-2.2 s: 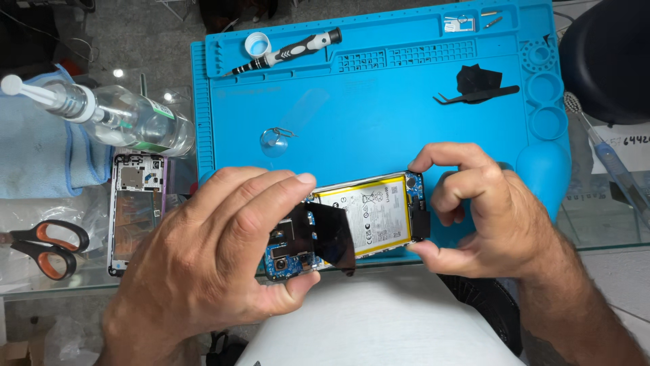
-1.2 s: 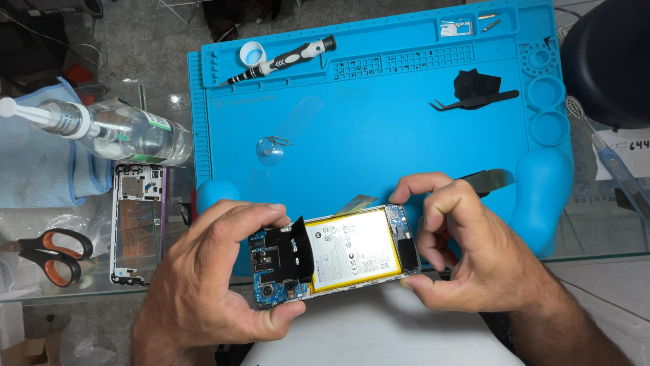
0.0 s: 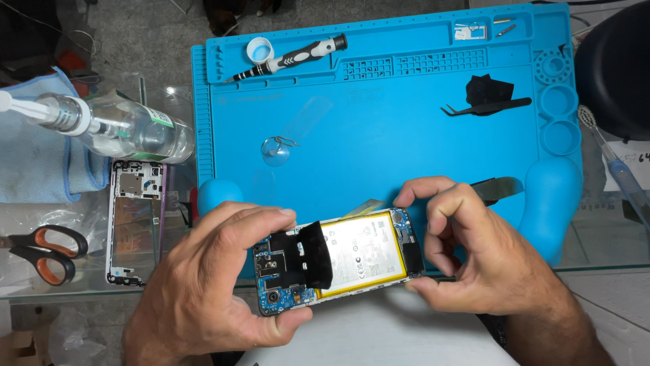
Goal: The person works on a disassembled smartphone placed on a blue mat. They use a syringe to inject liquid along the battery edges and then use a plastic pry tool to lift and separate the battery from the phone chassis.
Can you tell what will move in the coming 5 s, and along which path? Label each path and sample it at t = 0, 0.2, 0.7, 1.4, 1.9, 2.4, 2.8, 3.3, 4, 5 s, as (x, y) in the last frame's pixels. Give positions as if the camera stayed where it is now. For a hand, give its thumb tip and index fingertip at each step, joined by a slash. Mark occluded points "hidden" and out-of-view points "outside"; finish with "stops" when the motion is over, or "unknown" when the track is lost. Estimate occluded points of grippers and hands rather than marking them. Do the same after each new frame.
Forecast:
opened smartphone chassis with yellow-edged battery: (338, 261) (339, 265) (342, 270) (342, 266) (343, 261) (343, 259) (362, 259) (363, 253) (366, 261) (362, 251)
left hand: (308, 306)/(283, 215) (313, 314)/(283, 226) (319, 318)/(289, 234) (322, 316)/(290, 236) (317, 307)/(289, 251) (317, 306)/(279, 240) (330, 311)/(294, 228) (316, 303)/(289, 209) (314, 301)/(285, 203) (280, 256)/(284, 235)
right hand: (408, 284)/(437, 238) (406, 286)/(446, 239) (408, 286)/(448, 245) (410, 279)/(447, 239) (410, 276)/(450, 244) (412, 279)/(456, 247) (440, 292)/(483, 239) (450, 293)/(490, 235) (462, 305)/(507, 252) (494, 234)/(511, 258)

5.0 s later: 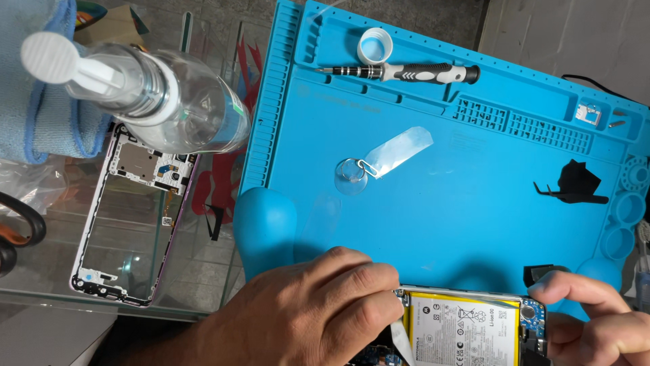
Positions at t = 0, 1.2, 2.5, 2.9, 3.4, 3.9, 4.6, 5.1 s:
opened smartphone chassis with yellow-edged battery: (447, 327) (447, 317) (426, 280) (434, 294) (424, 298) (423, 289) (426, 287) (443, 315)
left hand: (400, 350)/(392, 311) (388, 325)/(365, 303) (382, 310)/(405, 254) (379, 312)/(415, 248) (382, 316)/(426, 231) (382, 321)/(418, 228) (381, 320)/(415, 229) (460, 354)/(484, 344)
right hand: (571, 334)/(583, 363) (529, 325)/(564, 312) (469, 328)/(513, 293) (482, 319)/(498, 263) (463, 255)/(456, 240) (456, 248)/(446, 237) (444, 249)/(434, 235) (439, 254)/(441, 249)

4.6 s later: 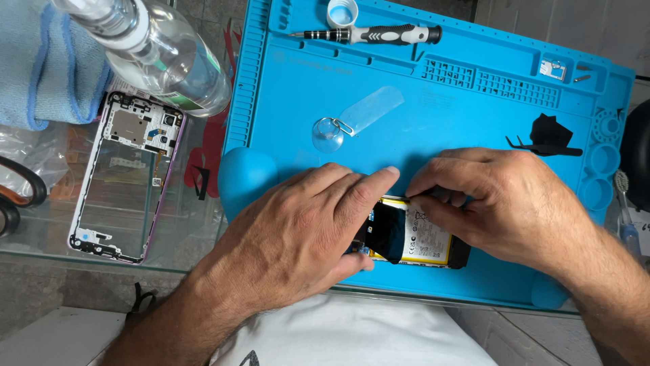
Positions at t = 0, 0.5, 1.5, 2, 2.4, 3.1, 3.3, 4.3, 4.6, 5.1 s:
left hand: (366, 271)/(388, 172) (426, 268)/(450, 261) (375, 276)/(376, 198) (371, 277)/(372, 194) (372, 273)/(372, 197) (370, 278)/(371, 187) (369, 277)/(371, 189) (371, 273)/(374, 193) stops
right hand: (424, 201)/(413, 189) (417, 204)/(419, 200) (423, 202)/(418, 199) (447, 205)/(438, 200) (442, 207)/(441, 202) (419, 204)/(417, 197) (437, 206)/(432, 198) (429, 204)/(425, 197) (413, 204)/(412, 198) (399, 199)/(397, 195)

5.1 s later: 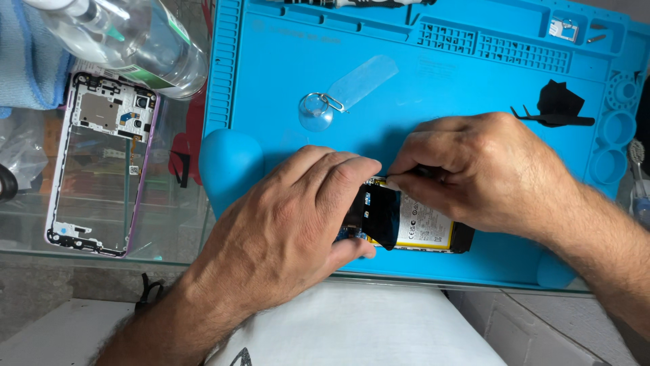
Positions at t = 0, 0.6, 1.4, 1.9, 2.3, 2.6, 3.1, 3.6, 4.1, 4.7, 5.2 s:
right hand: (396, 178)/(395, 174) (426, 182)/(427, 181) (464, 191)/(458, 183) (448, 192)/(453, 183) (436, 189)/(439, 180) (424, 186)/(426, 178) (410, 182)/(410, 179) (410, 181)/(410, 182) (453, 190)/(446, 184) (449, 193)/(450, 186) (432, 187)/(432, 180)

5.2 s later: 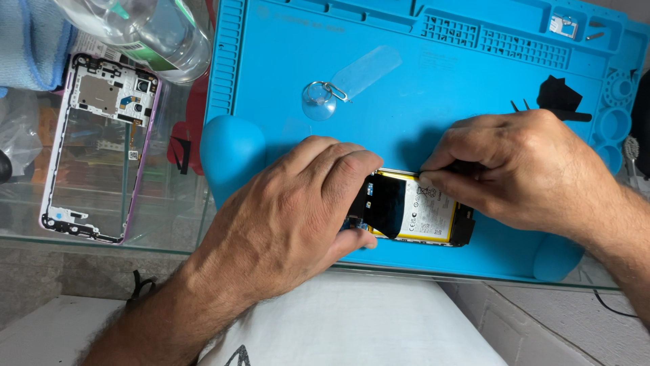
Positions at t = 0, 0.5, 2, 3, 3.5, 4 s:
opened smartphone chassis with yellow-edged battery: (400, 207) (401, 209) (402, 208) (406, 220) (395, 211) (389, 188)
left hand: (367, 248)/(370, 164) (368, 249)/(372, 167) (371, 250)/(376, 157) (382, 252)/(369, 203) (372, 241)/(381, 180) (371, 235)/(379, 146)
right hand: (432, 176)/(432, 169) (420, 174)/(419, 170) (413, 168)/(404, 158) (410, 175)/(403, 166) (414, 170)/(410, 170) (408, 151)/(404, 147)

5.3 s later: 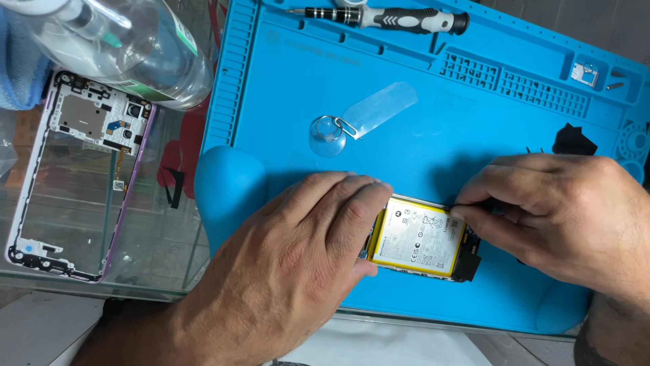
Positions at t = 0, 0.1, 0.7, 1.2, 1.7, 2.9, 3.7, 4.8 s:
left hand: (368, 275)/(384, 194) (367, 276)/(383, 197) (372, 286)/(384, 194) (372, 244)/(385, 187) (361, 237)/(377, 187) (369, 276)/(382, 199) (368, 232)/(381, 198) (371, 274)/(378, 190)
right hand: (461, 215)/(466, 208) (456, 215)/(463, 206) (438, 211)/(441, 203) (419, 198)/(420, 198) (421, 199)/(419, 204) (468, 214)/(472, 214) (437, 212)/(441, 205) (420, 202)/(422, 207)

